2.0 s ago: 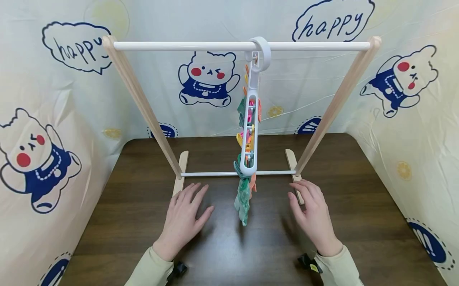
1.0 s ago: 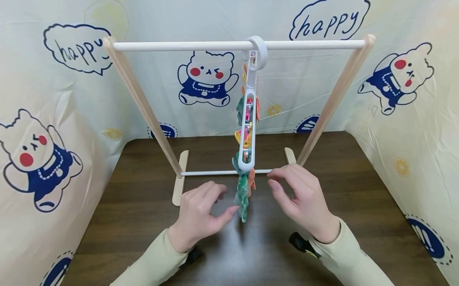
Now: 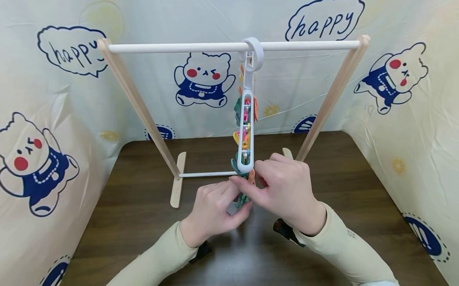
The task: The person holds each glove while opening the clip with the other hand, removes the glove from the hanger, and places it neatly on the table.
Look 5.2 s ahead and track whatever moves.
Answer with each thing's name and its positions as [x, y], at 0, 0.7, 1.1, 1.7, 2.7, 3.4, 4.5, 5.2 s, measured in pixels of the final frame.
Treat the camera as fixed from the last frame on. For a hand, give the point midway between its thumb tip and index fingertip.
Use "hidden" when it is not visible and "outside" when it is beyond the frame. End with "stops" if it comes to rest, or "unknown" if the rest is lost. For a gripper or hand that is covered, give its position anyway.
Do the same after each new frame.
green knit glove: [241, 199] [244, 199] [244, 200] [244, 200] [243, 198] [238, 198] [234, 203] [222, 196]
left hand: [238, 198] [239, 198] [236, 201] [235, 200] [233, 199] [227, 200] [220, 205] [206, 204]
right hand: [243, 184] [238, 177] [237, 175] [238, 166] [236, 154] [237, 153] [236, 162] [258, 169]

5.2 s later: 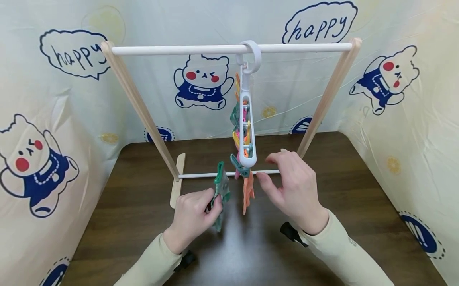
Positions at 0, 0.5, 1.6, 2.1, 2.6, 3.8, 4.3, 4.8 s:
green knit glove: [221, 195] [207, 189] [169, 183] [154, 180] [144, 172] [140, 186] [134, 189] [128, 193]
left hand: [205, 203] [192, 199] [152, 187] [134, 183] [122, 177] [128, 196] [129, 201] [131, 201]
right hand: [257, 167] [262, 173] [269, 180] [271, 181] stops

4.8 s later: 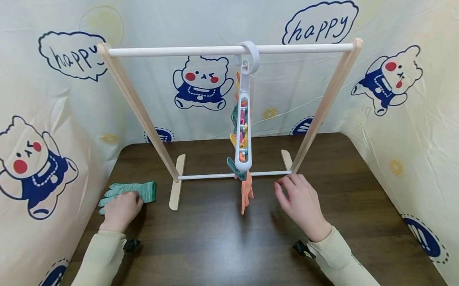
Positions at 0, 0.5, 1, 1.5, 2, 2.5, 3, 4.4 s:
left hand: [130, 203] [137, 197] [152, 188] [168, 184] [189, 184] [208, 184] [225, 183] [233, 186]
right hand: [272, 185] [272, 184] [273, 180] [269, 176] [267, 172] [260, 164] [251, 155] [237, 151]

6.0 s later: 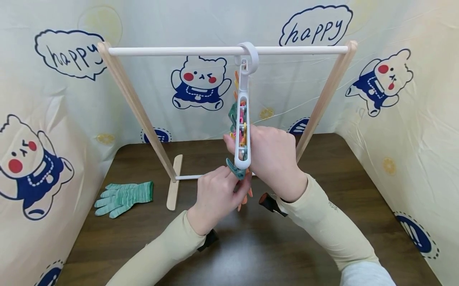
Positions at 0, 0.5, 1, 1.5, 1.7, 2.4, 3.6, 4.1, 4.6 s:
orange knit glove: [246, 189] [246, 192] [245, 192] [241, 191] [240, 191] [234, 189] [220, 189] [211, 186] [206, 171]
left hand: [237, 179] [235, 181] [234, 181] [231, 181] [230, 181] [222, 186] [205, 191] [197, 190] [193, 180]
right hand: [230, 141] [231, 143] [233, 139] [234, 141] [234, 141] [233, 143] [236, 141] [243, 151] [254, 158]

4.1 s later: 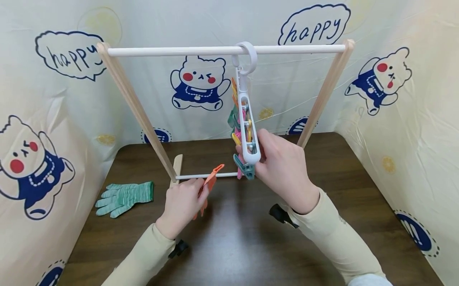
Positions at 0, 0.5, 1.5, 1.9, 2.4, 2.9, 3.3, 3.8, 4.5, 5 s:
orange knit glove: [210, 184] [203, 169] [210, 188] [210, 187] [216, 189] stops
left hand: [197, 190] [193, 180] [204, 197] [207, 203] [207, 200] [212, 192] [215, 182] [218, 171] [227, 160] [231, 155]
right hand: [242, 150] [252, 157] [257, 155] [257, 155] [255, 155] [255, 153] [254, 150] [254, 146] [250, 140] [246, 135]

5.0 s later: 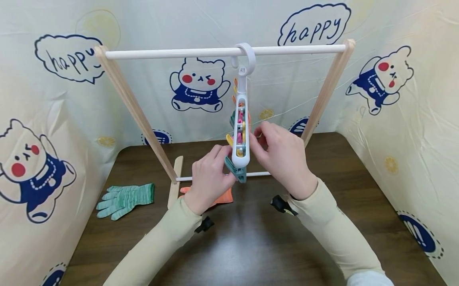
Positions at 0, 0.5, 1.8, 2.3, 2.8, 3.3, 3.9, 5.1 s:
pink glove: hidden hidden hidden hidden [237, 154] [236, 165] [231, 165] [239, 183]
left hand: [231, 157] [233, 158] [236, 158] [236, 158] [233, 161] [228, 167] [220, 171] [232, 173]
right hand: [245, 136] [239, 134] [233, 127] [233, 125] [234, 125] [231, 127] [230, 129] [267, 152]

